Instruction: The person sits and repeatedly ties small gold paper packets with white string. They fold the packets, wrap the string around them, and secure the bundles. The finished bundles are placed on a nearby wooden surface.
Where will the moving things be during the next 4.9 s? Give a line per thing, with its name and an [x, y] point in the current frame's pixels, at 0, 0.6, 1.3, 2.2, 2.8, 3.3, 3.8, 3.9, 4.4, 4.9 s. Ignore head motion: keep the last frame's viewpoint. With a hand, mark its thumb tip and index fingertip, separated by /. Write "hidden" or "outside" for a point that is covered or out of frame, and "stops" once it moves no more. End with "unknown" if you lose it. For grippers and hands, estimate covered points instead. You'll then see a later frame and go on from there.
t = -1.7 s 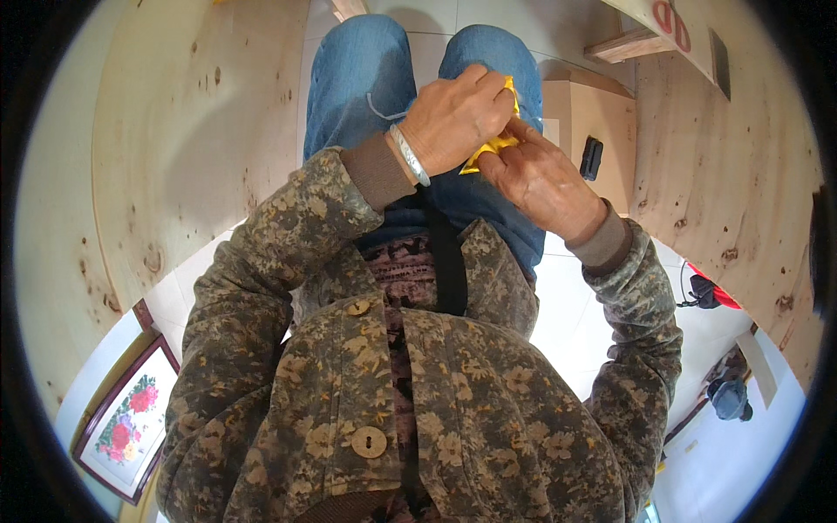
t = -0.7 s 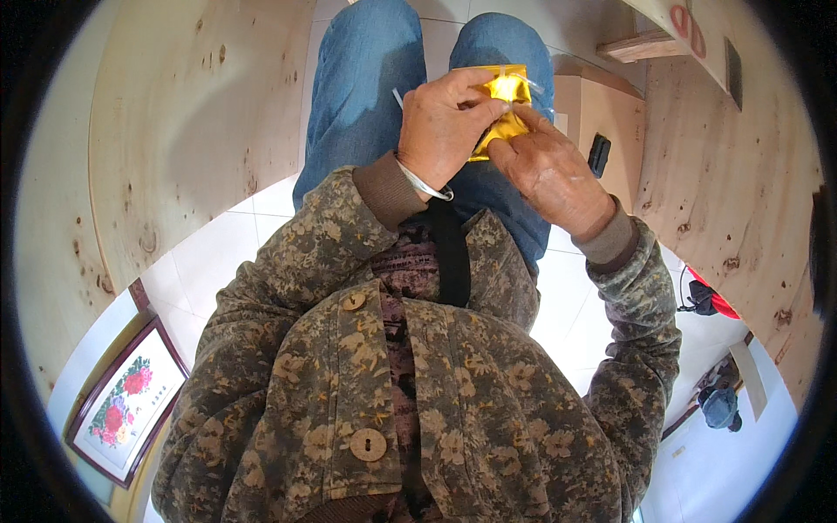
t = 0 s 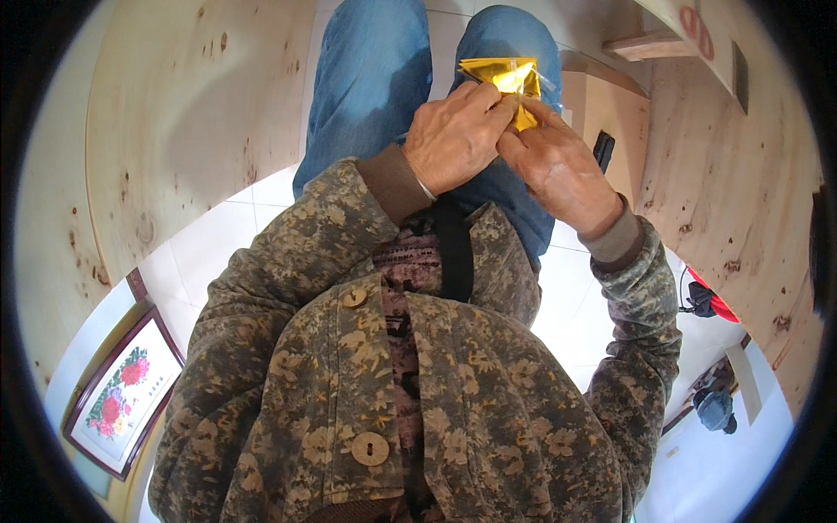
gold paper packet: [507, 89] [514, 92] [511, 93] [517, 94] [518, 92] [518, 91] [514, 94] [514, 94] [517, 99] [521, 108]
white string: [523, 92] [533, 101] [528, 121] [532, 100] [536, 101] [535, 101] [521, 105] stops
left hand: [498, 132]/[515, 97] [504, 139]/[515, 97] [525, 145]/[513, 110] [524, 148]/[515, 105] [512, 143]/[520, 104] [510, 141]/[514, 106] [509, 145]/[501, 138] [509, 152]/[500, 146] [502, 116]/[498, 101] [532, 69]/[521, 55]
right hand: [518, 147]/[507, 137] [542, 173]/[523, 151] [523, 109]/[506, 87] [548, 145]/[532, 119] [544, 158]/[527, 129] [529, 152]/[516, 121] [519, 155]/[517, 114] [516, 156]/[517, 114] [517, 154]/[518, 121] [518, 153]/[516, 121]

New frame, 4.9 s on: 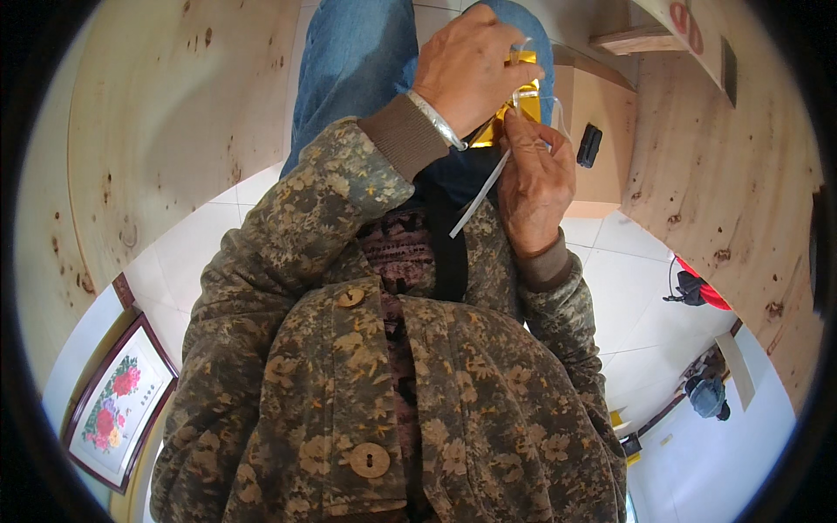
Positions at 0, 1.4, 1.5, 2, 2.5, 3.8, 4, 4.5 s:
left hand: [524, 61]/[513, 46] [512, 66]/[515, 56] [513, 64]/[513, 56] [514, 63]/[510, 52] [501, 58]/[498, 50] [492, 62]/[472, 50] [493, 55]/[478, 44] [490, 49]/[478, 45]
right hand: [509, 145]/[509, 113] [510, 156]/[507, 136] [509, 157]/[506, 137] [513, 166]/[507, 144] stops

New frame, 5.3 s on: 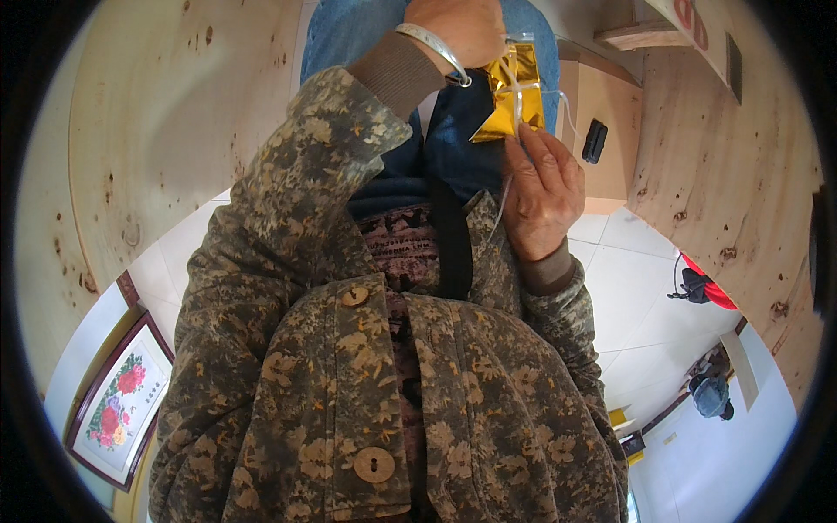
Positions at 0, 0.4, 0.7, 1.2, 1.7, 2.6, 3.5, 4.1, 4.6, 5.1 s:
white string: [517, 89] [514, 89] [513, 93] [513, 99] [514, 108] [511, 107] [521, 99] stops
left hand: [483, 36]/[467, 36] [488, 44]/[474, 39] [485, 44]/[473, 40] [513, 60]/[515, 48] [485, 97]/[543, 88] [483, 96]/[539, 86] [512, 84]/[513, 73] [510, 75]/[500, 66] [512, 68]/[525, 55] [508, 68]/[520, 53]

